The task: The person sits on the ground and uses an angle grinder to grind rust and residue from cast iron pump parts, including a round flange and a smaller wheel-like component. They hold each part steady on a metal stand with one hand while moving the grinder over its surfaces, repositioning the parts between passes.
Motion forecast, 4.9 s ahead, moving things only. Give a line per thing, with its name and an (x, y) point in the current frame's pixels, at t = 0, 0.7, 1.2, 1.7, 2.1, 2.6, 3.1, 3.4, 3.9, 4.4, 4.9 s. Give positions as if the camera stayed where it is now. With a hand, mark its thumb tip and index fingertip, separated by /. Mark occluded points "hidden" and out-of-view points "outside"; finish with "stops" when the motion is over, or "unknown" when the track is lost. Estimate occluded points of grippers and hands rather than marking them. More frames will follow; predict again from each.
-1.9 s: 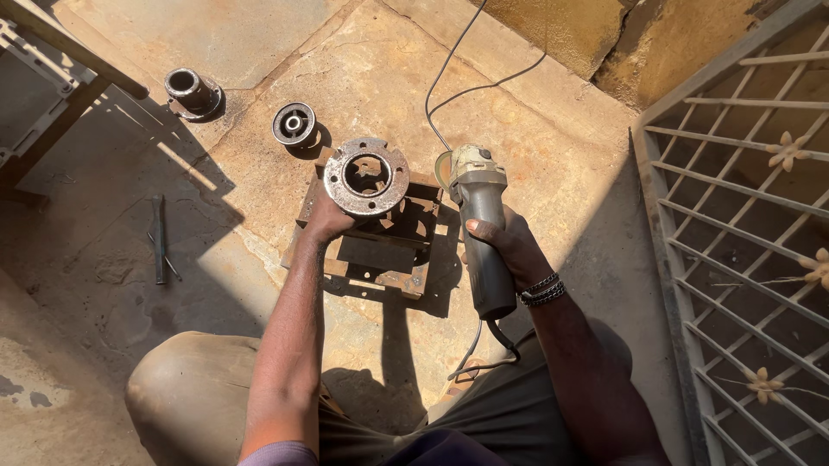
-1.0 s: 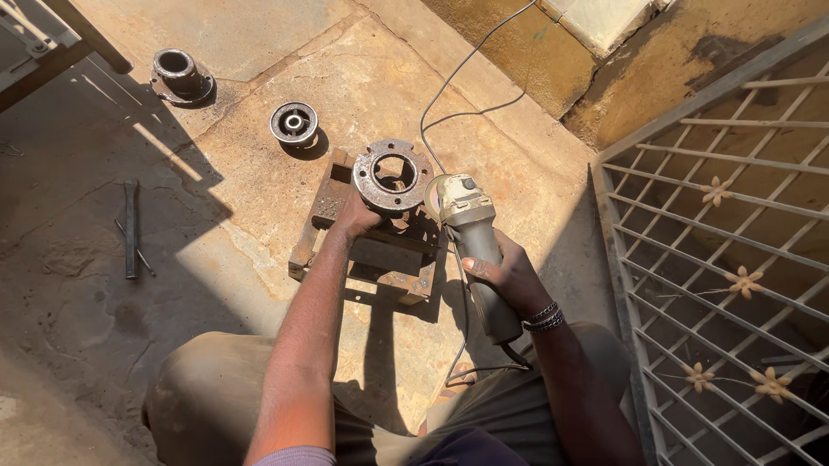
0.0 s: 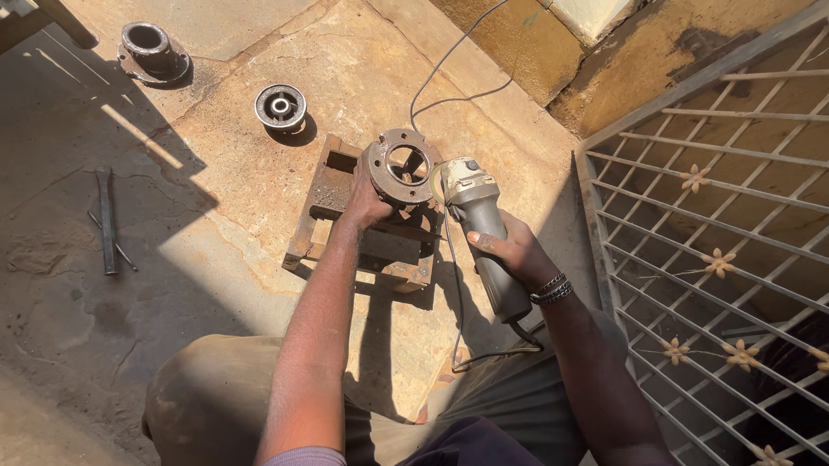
grey corded angle grinder: (484, 236) (479, 222) (487, 218) (489, 200) (482, 187) (488, 201) (484, 178) (468, 165) (491, 186) (474, 179) (476, 180)
left hand: (417, 195)/(383, 132) (406, 199)/(373, 132) (409, 198)/(377, 133) (408, 200)/(380, 132) stops
right hand: (472, 236)/(472, 218) (463, 220)/(467, 207) (470, 225)/(476, 197) (468, 210)/(476, 182) (462, 194)/(474, 175) (475, 217)/(475, 188) (477, 202)/(471, 159) (459, 190)/(460, 140) (486, 213)/(478, 169) (463, 191)/(462, 167) (465, 191)/(466, 176)

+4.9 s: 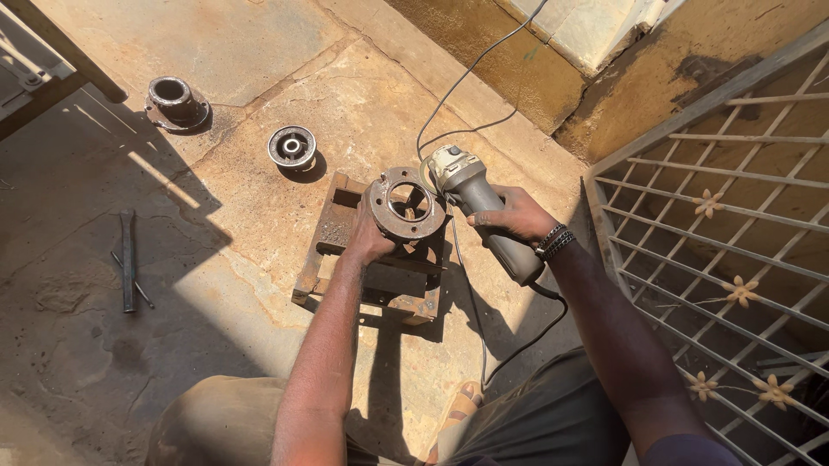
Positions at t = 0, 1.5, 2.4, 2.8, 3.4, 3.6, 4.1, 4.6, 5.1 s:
grey corded angle grinder: (482, 210) (489, 243) (493, 253) (495, 256) (485, 224) (485, 212) (495, 231) (518, 210) (507, 212)
rusty double-flanged pump housing: (407, 207) (402, 205) (407, 202) (408, 202) (408, 201) (409, 203) (396, 204) (363, 203) (354, 202)
left hand: (413, 234)/(382, 172) (407, 235)/(380, 172) (412, 233)/(383, 170) (410, 234)/(381, 168) (414, 232)/(381, 169) (416, 229)/(382, 168) (409, 230)/(357, 181) (409, 222)/(351, 223) (382, 230)/(342, 194)
right hand: (471, 221)/(472, 206) (479, 258)/(482, 235) (480, 269)/(482, 245) (483, 270)/(486, 248) (471, 234)/(478, 217) (469, 222)/(477, 202) (490, 233)/(485, 226) (513, 216)/(504, 209) (500, 222)/(492, 204)

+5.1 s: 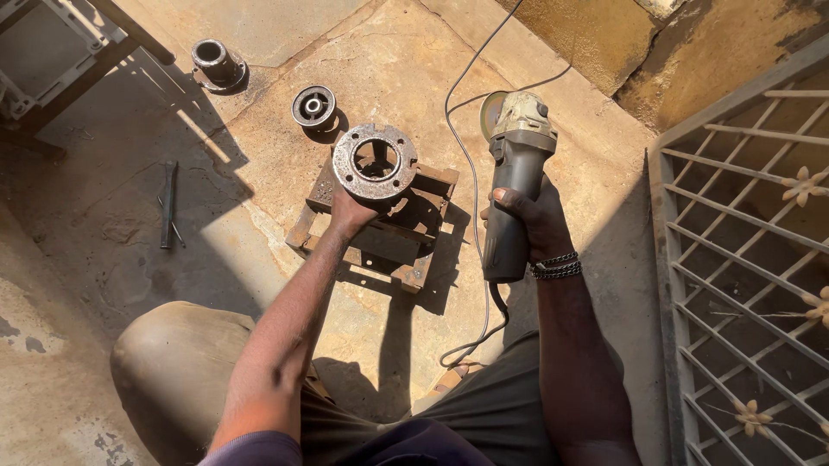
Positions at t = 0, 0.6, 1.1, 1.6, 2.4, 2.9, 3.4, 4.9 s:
grey corded angle grinder: (516, 184) (481, 209) (490, 216) (485, 223) (480, 238) (486, 201) (479, 193) (519, 188)
rusty double-flanged pump housing: (374, 166) (403, 163) (420, 161) (418, 160) (422, 161) (424, 162) (421, 162) (358, 168)
left hand: (400, 196)/(364, 158) (424, 192)/(376, 153) (437, 194)/(388, 152) (436, 193)/(387, 151) (441, 193)/(389, 151) (440, 194)/(390, 153) (438, 194)/(389, 153) (404, 252)/(415, 221)
right hand: (500, 194)/(504, 174) (463, 221)/(472, 200) (471, 225)/(482, 204) (464, 232)/(477, 212) (459, 243)/(473, 222) (464, 203)/(478, 187) (456, 195)/(474, 179) (531, 168)/(504, 174)

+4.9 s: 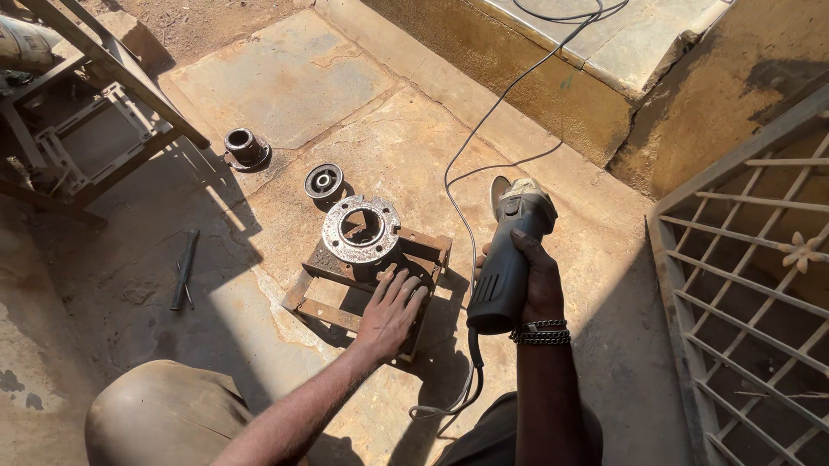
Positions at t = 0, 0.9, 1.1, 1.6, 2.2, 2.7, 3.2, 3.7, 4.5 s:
grey corded angle grinder: (510, 254) (519, 254) (518, 252) (519, 247) (534, 257) (517, 261) (512, 263) (483, 265) (458, 274)
rusty double-flanged pump housing: (361, 234) (347, 230) (347, 228) (338, 219) (377, 221) (380, 255) (380, 238) (373, 231) (384, 232)
left hand: (405, 317)/(416, 286) (402, 278)/(406, 251) (398, 271)/(401, 244) (389, 245)/(379, 218) (345, 197)/(350, 187) (347, 240)/(354, 227) (344, 227)/(351, 218) (396, 254)/(367, 225) (496, 337)/(475, 295)
right hand: (520, 234)/(496, 240) (531, 232)/(513, 232) (530, 231)/(512, 230) (529, 229)/(511, 228) (538, 242)/(523, 242) (515, 247)/(501, 253) (507, 253)/(498, 257) (473, 256)/(470, 255) (438, 288)/(448, 258)

